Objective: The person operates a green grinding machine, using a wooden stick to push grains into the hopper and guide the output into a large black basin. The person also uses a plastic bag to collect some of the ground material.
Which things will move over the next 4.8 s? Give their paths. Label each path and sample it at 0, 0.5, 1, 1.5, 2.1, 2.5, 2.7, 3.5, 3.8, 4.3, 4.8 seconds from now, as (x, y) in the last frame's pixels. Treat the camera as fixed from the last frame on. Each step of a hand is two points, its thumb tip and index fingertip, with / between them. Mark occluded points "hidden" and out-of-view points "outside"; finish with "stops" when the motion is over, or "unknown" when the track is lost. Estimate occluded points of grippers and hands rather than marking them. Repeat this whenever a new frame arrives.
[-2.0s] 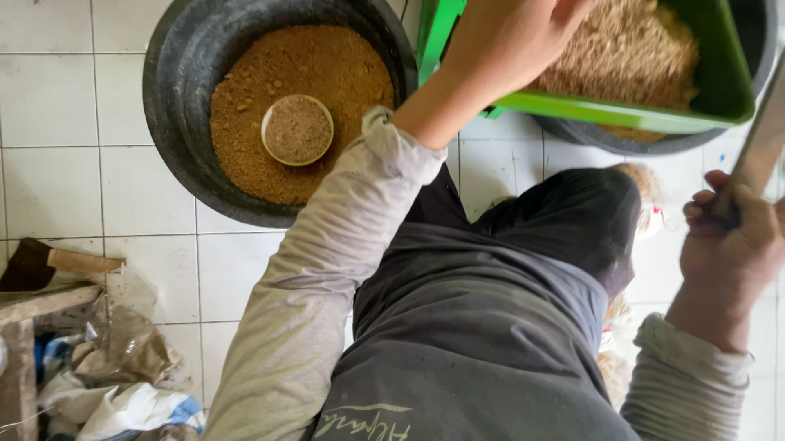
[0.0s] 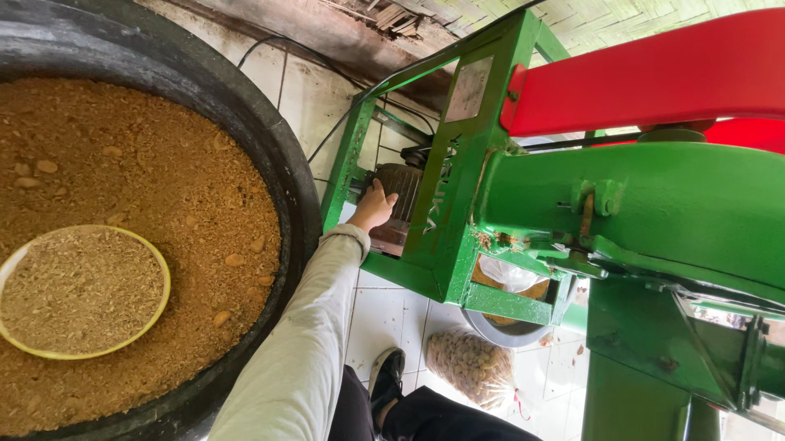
flat wooden stick: hidden hidden hidden outside outside (571, 378) (529, 352) (527, 347) outside outside outside
left hand: (397, 192)/(373, 175) (398, 192)/(374, 175) (381, 177)/(377, 178) (421, 203)/(410, 163) outside outside outside outside/(657, 383) outside/(631, 389) outside/(615, 405) outside/(636, 440)

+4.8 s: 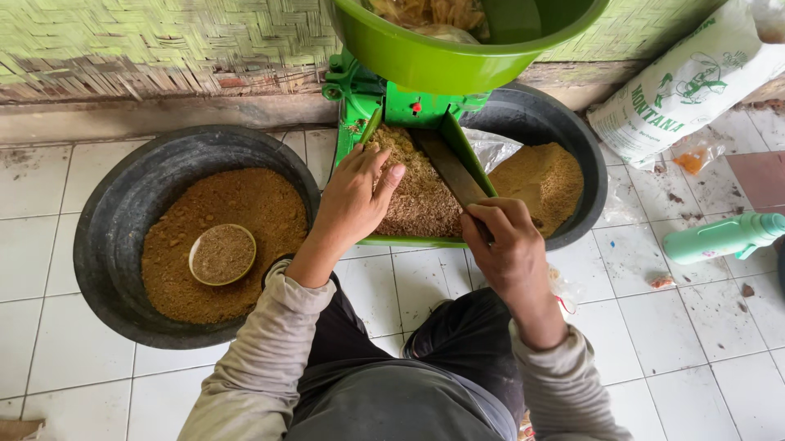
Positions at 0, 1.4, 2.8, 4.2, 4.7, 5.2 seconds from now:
flat wooden stick: (455, 175) (466, 181) (494, 203) (515, 203) (540, 212) (550, 206)
right hand: (472, 231)/(482, 222) (487, 217)/(513, 214) (519, 240)/(548, 240) (555, 236)/(584, 245) (590, 238)/(622, 249) (645, 243)/(651, 260)

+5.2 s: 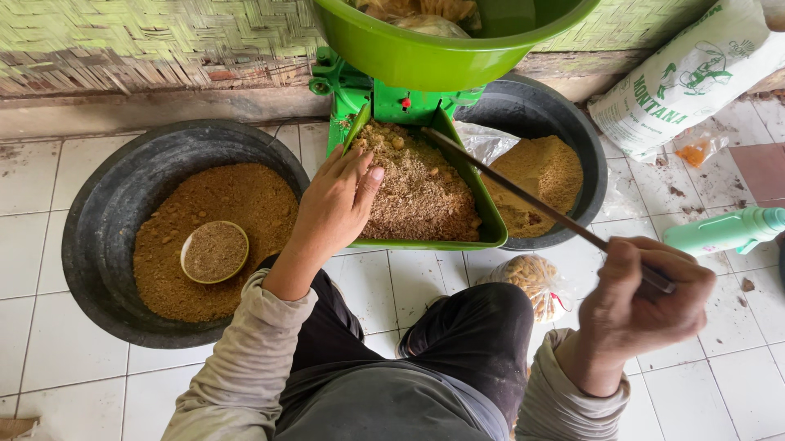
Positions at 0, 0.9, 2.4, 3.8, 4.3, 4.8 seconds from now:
flat wooden stick: (540, 206) (470, 188) (513, 216) (455, 178) (529, 208) (492, 199)
left hand: (378, 172)/(369, 155) (377, 172)/(367, 156) (383, 140)/(392, 120) (364, 159)/(365, 147) stops
right hand: (638, 247)/(644, 264) (506, 223)/(521, 229) (567, 259)/(586, 267) (508, 207)/(519, 214) (593, 242)/(614, 246) (523, 224)/(548, 226)

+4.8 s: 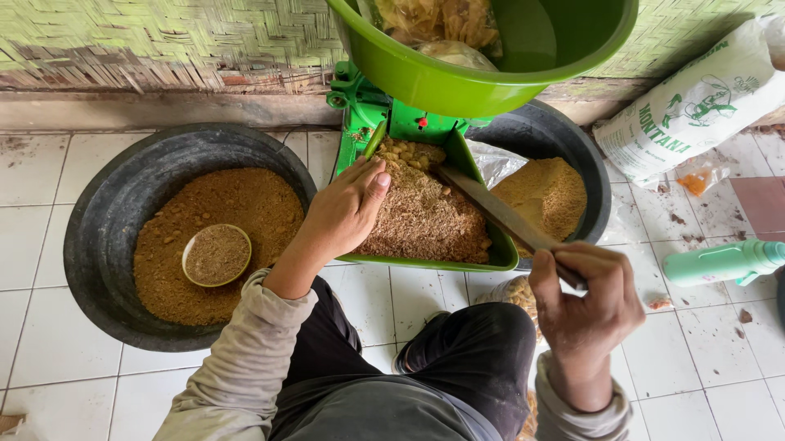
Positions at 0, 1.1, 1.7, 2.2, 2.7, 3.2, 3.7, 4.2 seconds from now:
flat wooden stick: (505, 220) (485, 212) (481, 208) (507, 229) (483, 212) (480, 203) stops
right hand: (536, 247)/(560, 251) (501, 251)/(527, 257) (496, 250)/(517, 248) (536, 259)/(560, 266) (496, 250)/(518, 247) (499, 249)/(520, 247) (492, 246)/(511, 241) (488, 243)/(506, 236)

